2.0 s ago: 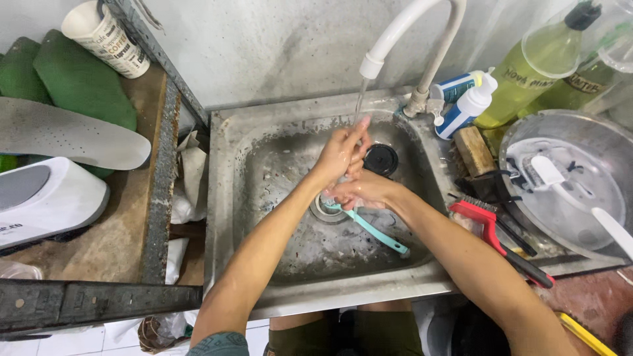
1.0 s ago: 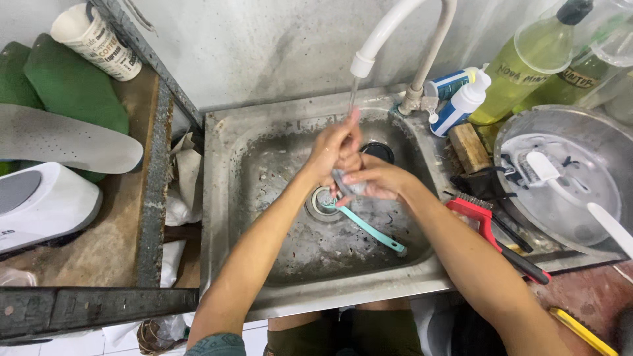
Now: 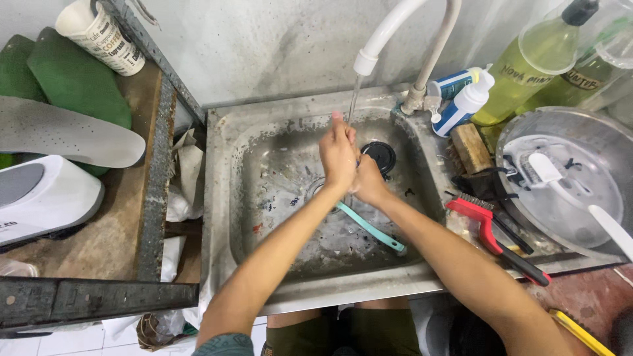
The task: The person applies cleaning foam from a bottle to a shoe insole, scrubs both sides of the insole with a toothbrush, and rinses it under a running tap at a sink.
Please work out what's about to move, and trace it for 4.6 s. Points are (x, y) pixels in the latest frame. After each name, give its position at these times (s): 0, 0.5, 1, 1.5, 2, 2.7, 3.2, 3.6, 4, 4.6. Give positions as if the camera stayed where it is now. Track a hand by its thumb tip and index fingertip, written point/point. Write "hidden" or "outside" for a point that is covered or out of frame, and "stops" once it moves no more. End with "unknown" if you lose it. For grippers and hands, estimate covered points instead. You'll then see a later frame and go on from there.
grey and blue shoe insole: (346, 178) (343, 177) (351, 174) (338, 177) (337, 183) (347, 160) (342, 169) (344, 172) (347, 171) (341, 177)
left hand: (335, 115)/(353, 145) (368, 108)/(356, 148) (342, 112)/(352, 146) (332, 111)/(337, 150) (360, 118)/(360, 159) (329, 112)/(346, 130) (347, 98)/(345, 137) (372, 109)/(363, 147) (340, 109)/(349, 147) (360, 116)/(351, 156)
right hand: (328, 191)/(331, 171) (335, 193)/(335, 203) (331, 182)/(335, 175) (334, 192)/(328, 167) (324, 193)/(338, 198) (331, 174)/(343, 161) (339, 171)/(335, 149) (324, 182)/(325, 187) (333, 176)/(341, 173) (328, 192)/(324, 186)

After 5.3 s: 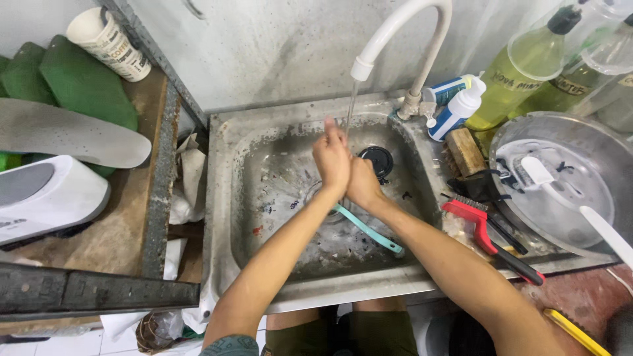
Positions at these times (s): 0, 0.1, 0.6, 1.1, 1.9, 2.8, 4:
left hand: (329, 121)/(348, 149) (336, 121)/(352, 150) (370, 118)/(352, 157) (335, 118)/(345, 150) (357, 111)/(351, 146) (343, 115)/(353, 151) (344, 117)/(359, 139)
right hand: (329, 178)/(332, 174) (325, 183)/(326, 173) (332, 200)/(335, 207) (331, 181)/(338, 176) (344, 180)/(336, 169) (327, 186)/(327, 176) (319, 180)/(328, 164)

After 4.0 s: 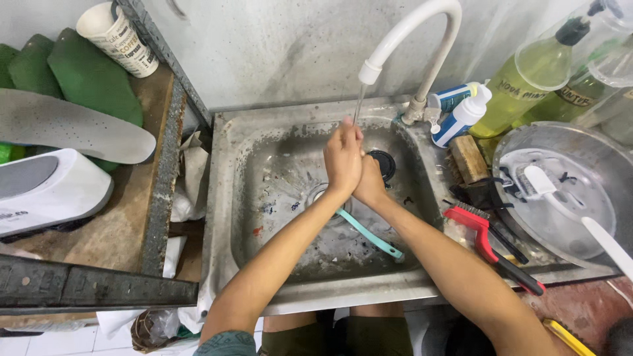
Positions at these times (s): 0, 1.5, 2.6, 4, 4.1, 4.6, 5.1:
grey and blue shoe insole: hidden (351, 174) (355, 159) (343, 174) (340, 177) (346, 179) (353, 167)
left hand: (347, 120)/(361, 143) (329, 125)/(344, 148) (341, 122)/(358, 133) (351, 125)/(363, 141) (362, 127)/(375, 139) (366, 129)/(372, 140) (347, 126)/(353, 140)
right hand: (320, 183)/(330, 167) (333, 194)/(341, 189) (338, 180)/(345, 169) (339, 188)/(335, 165) (334, 189)/(329, 167) (323, 187)/(340, 189) (333, 179)/(345, 174)

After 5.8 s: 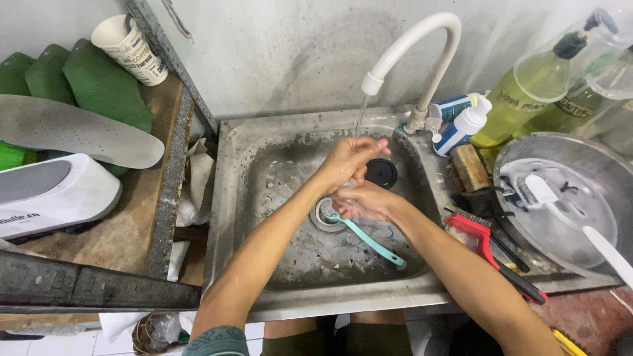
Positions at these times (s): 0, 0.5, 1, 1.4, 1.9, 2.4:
grey and blue shoe insole: (348, 184) (346, 186) (344, 187) (345, 186) (344, 184) (330, 212)
left hand: (384, 142)/(387, 148) (351, 131)/(355, 139) (342, 119)/(362, 139) (365, 129)/(374, 156) (332, 137)/(347, 158) (357, 149)/(357, 182)
right hand: (331, 196)/(333, 199) (339, 184)/(343, 181) (344, 187)/(336, 176) (328, 201)/(345, 206) (323, 199)/(337, 200) (319, 225)/(333, 237)

